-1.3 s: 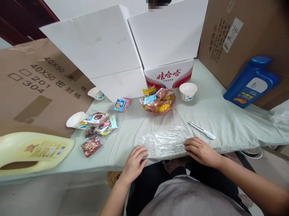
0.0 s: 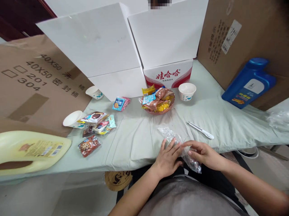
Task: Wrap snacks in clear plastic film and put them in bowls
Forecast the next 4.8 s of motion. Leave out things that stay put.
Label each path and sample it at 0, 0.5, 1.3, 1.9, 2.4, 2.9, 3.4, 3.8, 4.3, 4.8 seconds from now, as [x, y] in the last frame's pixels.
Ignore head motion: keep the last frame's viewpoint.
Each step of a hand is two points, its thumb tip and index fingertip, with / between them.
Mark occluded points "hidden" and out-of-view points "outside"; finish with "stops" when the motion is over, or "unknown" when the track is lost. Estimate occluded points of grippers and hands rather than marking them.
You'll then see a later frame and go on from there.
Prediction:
clear plastic film sheet: [180, 148] [170, 134] [169, 130] [170, 133] [172, 136] [171, 134] [176, 133] [185, 90] hidden hidden
white utility knife: [200, 130] [200, 130] [200, 130] [200, 130] [200, 130] [200, 130] [200, 130] [200, 130] [197, 129] [195, 128]
left hand: [182, 162]/[185, 148] [178, 159]/[179, 145] [176, 153]/[177, 143] [168, 136]/[170, 135] [166, 139]/[171, 134] [169, 136]/[171, 135] [165, 135]/[166, 133] [166, 135]/[168, 136] [162, 134]/[164, 132] [126, 104]/[118, 100]
right hand: [187, 152]/[183, 149] [169, 127]/[168, 130] [168, 128]/[169, 118] [175, 145]/[172, 136] [175, 144]/[174, 145] [172, 128]/[172, 126] [178, 135]/[174, 135] [185, 87]/[184, 87] [182, 123]/[181, 118] [195, 134]/[191, 127]

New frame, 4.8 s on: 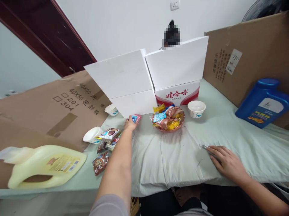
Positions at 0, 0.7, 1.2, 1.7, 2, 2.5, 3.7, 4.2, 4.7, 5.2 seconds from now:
clear plastic film sheet: [133, 119] [183, 168] [185, 164] [187, 164] [182, 160] [186, 160] [183, 154] [192, 167] [192, 163] [192, 165]
blue snack packets: [133, 119] [182, 168] [185, 164] [186, 163] [185, 163] [186, 161] [182, 163] [185, 152] [180, 111] [180, 115]
white utility knife: [210, 150] [200, 158] [226, 156] stops
left hand: [138, 121]/[132, 117] [179, 159]/[179, 156] [181, 168]/[181, 162] [173, 161]/[175, 162] [159, 157]/[160, 158] [178, 173]/[182, 167] [183, 172]/[180, 153] [186, 173]/[173, 149] [186, 173]/[183, 156] [186, 174]/[184, 159]
right hand: [210, 156]/[206, 148] [202, 164]/[191, 159] [205, 160]/[201, 150] [204, 158]/[200, 155] [211, 155]/[204, 155] [201, 175]/[193, 170] [182, 174]/[181, 155] [186, 150]/[190, 145] [182, 111]/[184, 109] [182, 114]/[185, 107]

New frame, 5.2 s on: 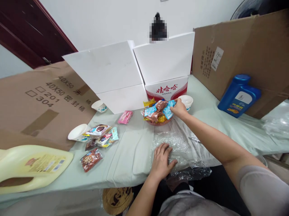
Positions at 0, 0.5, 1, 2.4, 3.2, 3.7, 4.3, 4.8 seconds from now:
clear plastic film sheet: [180, 152] [181, 153] [180, 153] [169, 154] [169, 149] [166, 149] [169, 150] [172, 150]
left hand: [174, 161]/[172, 149] [174, 161]/[172, 149] [174, 160]/[172, 149] [146, 165]/[147, 165] [147, 147]/[143, 143] [165, 156]/[164, 141] [146, 158]/[148, 159] [151, 147]/[150, 148]
right hand: [171, 108]/[174, 101] [174, 103]/[175, 101] [170, 106]/[172, 106] [195, 163]/[190, 164] [185, 138]/[186, 137] [174, 172]/[169, 149] [193, 151]/[191, 149] [191, 143]/[192, 143]

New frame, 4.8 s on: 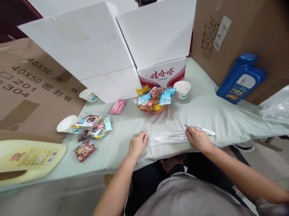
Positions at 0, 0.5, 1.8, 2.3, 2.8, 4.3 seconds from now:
clear plastic film sheet: [167, 138] [166, 139] [170, 131] [171, 133] [170, 130] [170, 125]
left hand: [146, 136]/[145, 137] [168, 148]/[164, 134] [177, 158]/[177, 144] [170, 136]/[172, 134] [169, 135]/[170, 132] [165, 133]/[166, 129]
right hand: [187, 131]/[187, 131] [173, 158]/[169, 137] [166, 122]/[167, 122] [164, 123]/[166, 122] [177, 144]/[174, 139] [172, 127]/[168, 124]

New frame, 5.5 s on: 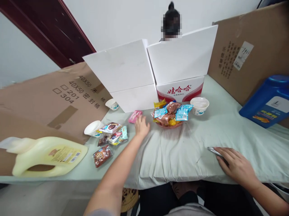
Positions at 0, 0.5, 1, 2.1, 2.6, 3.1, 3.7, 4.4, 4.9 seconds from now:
pink snack packets: [135, 116] [143, 121] [176, 154] [176, 151] [180, 147] [178, 147] [175, 146] [171, 106] [167, 110]
clear plastic film sheet: [135, 116] [143, 121] [176, 154] [176, 151] [181, 146] [171, 146] [179, 155] [181, 152] [176, 146]
white utility knife: [218, 153] [219, 153] [219, 152] [222, 148] stops
left hand: [148, 123]/[147, 117] [142, 127]/[141, 121] [169, 148]/[169, 143] [164, 143]/[164, 143] [173, 158]/[168, 137] [144, 142]/[143, 141] [163, 149]/[168, 145] [167, 148]/[166, 151] [167, 148]/[167, 150]
right hand: [218, 157]/[213, 148] [218, 157]/[213, 148] [219, 156]/[213, 148] [189, 159]/[189, 144] [206, 141]/[202, 139] [197, 159]/[194, 155] [179, 156]/[175, 150] [172, 115]/[171, 102] [179, 182]/[170, 162]

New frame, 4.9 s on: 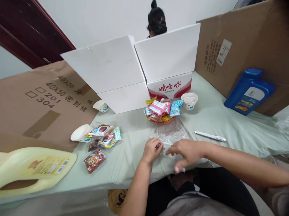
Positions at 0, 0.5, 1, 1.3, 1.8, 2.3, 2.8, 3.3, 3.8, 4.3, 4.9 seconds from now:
clear plastic film sheet: [171, 140] [176, 150] [171, 144] [167, 146] [168, 145] [164, 143] [164, 144] [165, 143] [165, 144] [170, 143] [167, 146]
left hand: [163, 144]/[162, 146] [157, 162]/[157, 164] [156, 161]/[151, 158] [154, 155]/[151, 146] [153, 148]/[150, 143] [144, 143]/[140, 137] [148, 144]/[141, 140] [146, 146]/[145, 143] [146, 142]/[143, 139] [160, 146]/[162, 144] [166, 153]/[164, 139]
right hand: [175, 172]/[166, 156] [201, 161]/[192, 159] [188, 138]/[187, 142] [182, 137]/[181, 141] [185, 137]/[183, 138] [180, 132]/[180, 133] [180, 132]/[180, 133] [181, 132]/[181, 133] [184, 135]/[183, 135] [183, 134]/[182, 133] [172, 154]/[168, 139]

